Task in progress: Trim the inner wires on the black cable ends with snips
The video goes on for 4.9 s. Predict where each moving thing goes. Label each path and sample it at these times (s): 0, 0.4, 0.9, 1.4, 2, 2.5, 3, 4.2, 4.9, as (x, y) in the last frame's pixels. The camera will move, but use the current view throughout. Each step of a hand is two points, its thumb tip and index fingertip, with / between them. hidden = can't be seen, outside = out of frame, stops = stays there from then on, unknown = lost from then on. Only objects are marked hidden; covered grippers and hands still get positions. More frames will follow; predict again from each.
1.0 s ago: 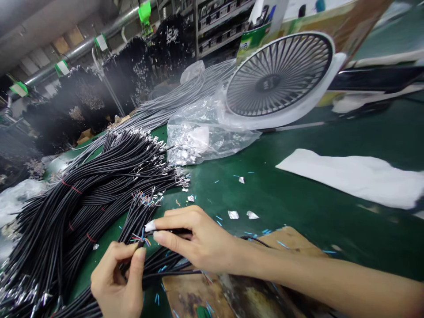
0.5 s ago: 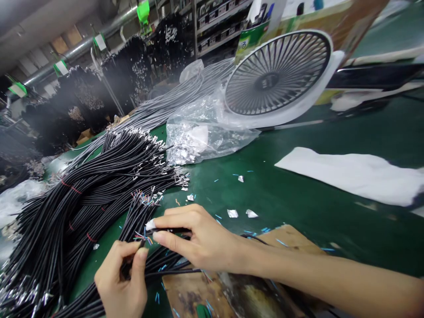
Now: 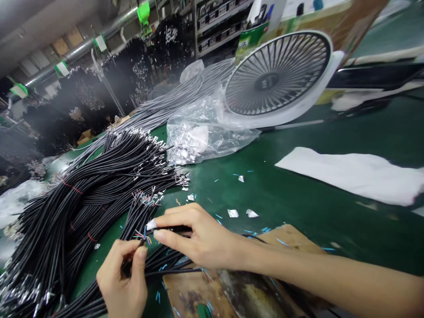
black thread snips: (175, 230) (176, 231) (174, 224) (174, 250) (176, 229) (178, 211) (178, 222) (178, 228) (174, 235)
black cable with colored inner wires: (130, 259) (130, 259) (135, 256) (137, 268) (133, 252) (135, 255) (141, 258) (137, 255) (138, 256)
left hand: (139, 246)/(144, 251) (142, 247)/(144, 246) (136, 243)/(141, 288) (153, 265)/(156, 280) (145, 239)/(148, 247) (147, 243)/(151, 248) (153, 246)/(156, 251) (148, 244)/(152, 255) (151, 243)/(155, 253)
right hand: (155, 232)/(154, 238) (155, 231)/(154, 236) (156, 232)/(154, 235) (158, 272)/(173, 275) (160, 234)/(174, 241) (158, 215)/(164, 231) (167, 232)/(165, 238) (163, 232)/(161, 242) (162, 243)/(165, 245)

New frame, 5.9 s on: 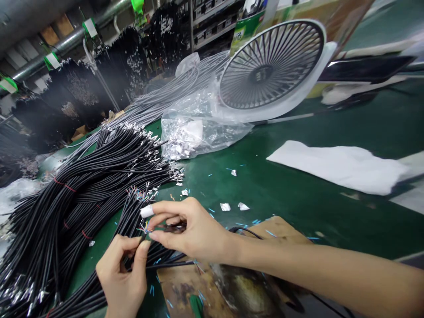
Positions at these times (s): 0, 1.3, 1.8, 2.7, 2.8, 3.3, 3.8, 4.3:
black thread snips: (173, 227) (174, 239) (176, 245) (175, 215) (180, 186) (168, 197) (168, 203) (165, 219)
black cable with colored inner wires: hidden hidden hidden hidden hidden hidden (154, 231) (140, 235)
left hand: (144, 240)/(147, 249) (147, 240)/(147, 230) (142, 242)/(148, 231) (137, 246)/(141, 255) (140, 239)/(146, 242) (140, 227)/(139, 217) (151, 230)/(149, 238) (147, 227)/(147, 210)
right hand: (154, 234)/(141, 219) (164, 236)/(140, 226) (158, 238)/(138, 217) (162, 213)/(141, 198) (164, 194)/(151, 184) (162, 199)/(168, 206) (165, 204)/(164, 209) (160, 221)/(157, 225)

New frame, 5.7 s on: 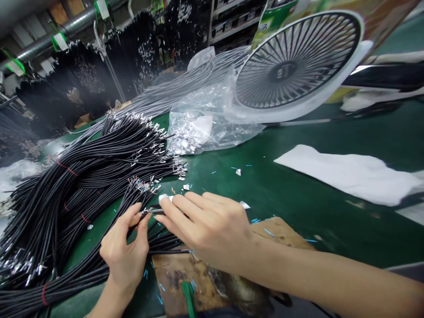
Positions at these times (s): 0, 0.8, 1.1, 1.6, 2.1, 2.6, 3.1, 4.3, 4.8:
black thread snips: (161, 212) (161, 211) (173, 207) (168, 214) (169, 218) (169, 220) (165, 229) (169, 203) (166, 219)
black cable with colored inner wires: (134, 228) (137, 230) (139, 231) (135, 231) (136, 233) (134, 232) (128, 229) (138, 229) (121, 229)
left hand: (143, 214)/(140, 206) (144, 219)/(147, 209) (146, 219)/(149, 218) (147, 223)/(152, 220) (146, 220)/(147, 231) (142, 221)/(147, 223) (138, 217)/(145, 220) (150, 227)/(146, 237) (134, 224)/(131, 229)
right hand: (158, 215)/(165, 208) (158, 212)/(166, 211) (163, 209)/(160, 212) (164, 216)/(154, 216) (164, 220)/(153, 222) (163, 214)/(149, 208) (162, 224)/(146, 211) (149, 211)/(158, 222) (149, 219)/(141, 223)

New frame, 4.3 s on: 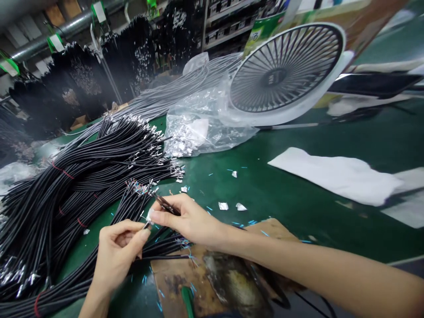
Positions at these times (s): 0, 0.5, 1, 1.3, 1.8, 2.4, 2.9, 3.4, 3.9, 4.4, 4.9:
black thread snips: (168, 206) (165, 223) (168, 223) (168, 222) (170, 212) (162, 230) (176, 221) (170, 226) (173, 227) (169, 212) (171, 218)
black cable with colored inner wires: (136, 233) (119, 233) (120, 236) (122, 236) (132, 232) (138, 238) (141, 235) (137, 234) (141, 232) (122, 226) (137, 228)
left hand: (149, 231)/(144, 241) (132, 228)/(129, 233) (134, 228)/(132, 234) (135, 227)/(136, 228) (139, 224)/(141, 246) (154, 228)/(156, 245) (146, 225)/(153, 245) (150, 226)/(149, 236) (147, 225)/(151, 242) (135, 221)/(132, 234) (143, 219)/(147, 233)
right hand: (147, 214)/(156, 225) (148, 223)/(139, 227) (147, 223)/(141, 235) (149, 223)/(138, 222) (153, 217)/(144, 205) (159, 222)/(153, 224) (159, 216)/(145, 213) (162, 224)/(145, 214) (161, 222)/(142, 211) (153, 220)/(139, 210) (158, 217)/(143, 215)

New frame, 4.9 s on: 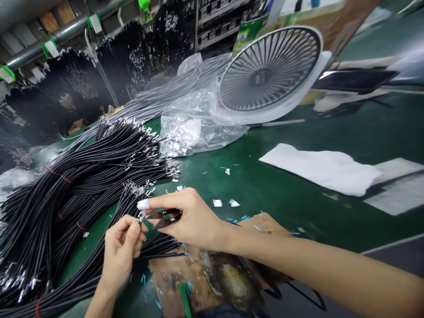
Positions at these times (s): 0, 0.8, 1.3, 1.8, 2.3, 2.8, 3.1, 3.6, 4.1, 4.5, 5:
black thread snips: (166, 217) (172, 181) (163, 224) (164, 213) (164, 226) (166, 213) (165, 215) (165, 217) (162, 232) (158, 218) (161, 219)
black cable with colored inner wires: hidden (153, 239) (132, 234) (127, 229) (133, 236) (129, 235) (132, 239) (137, 238) (129, 245) (121, 241) (122, 241)
left hand: (139, 220)/(144, 233) (152, 233)/(156, 240) (141, 227)/(144, 234) (134, 224)/(136, 221) (140, 226)/(148, 234) (136, 226)/(140, 231) (136, 228)/(141, 235) (138, 229)/(144, 241) (134, 229)/(138, 228) (127, 229)/(130, 235) (130, 226)/(132, 233)
right hand: (153, 216)/(139, 215) (155, 203)/(146, 199) (155, 224)/(153, 235) (156, 208)/(146, 211) (157, 220)/(150, 225) (149, 218)/(153, 226) (151, 219)/(150, 227) (155, 218)/(153, 228) (151, 235)/(152, 235) (142, 219)/(131, 218) (143, 220)/(132, 226)

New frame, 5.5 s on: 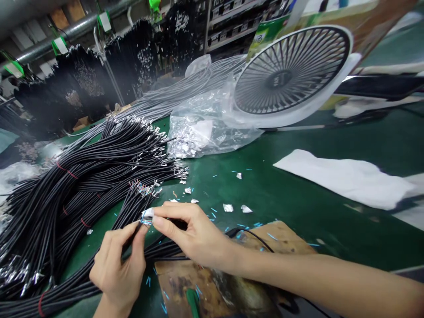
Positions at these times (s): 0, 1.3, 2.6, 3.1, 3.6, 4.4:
black thread snips: (172, 223) (175, 206) (170, 214) (219, 137) (171, 224) (166, 214)
black cable with colored inner wires: (130, 240) (130, 235) (138, 244) (137, 242) (141, 237) (138, 234)
left hand: (138, 228)/(136, 235) (141, 226)/(147, 238) (152, 235)/(154, 249) (148, 232)/(151, 255) (152, 231)/(158, 250) (151, 225)/(149, 254)
right hand: (154, 219)/(142, 225) (156, 208)/(152, 212) (162, 234)/(166, 237) (174, 160)/(186, 174) (164, 224)/(162, 228) (169, 201)/(172, 210)

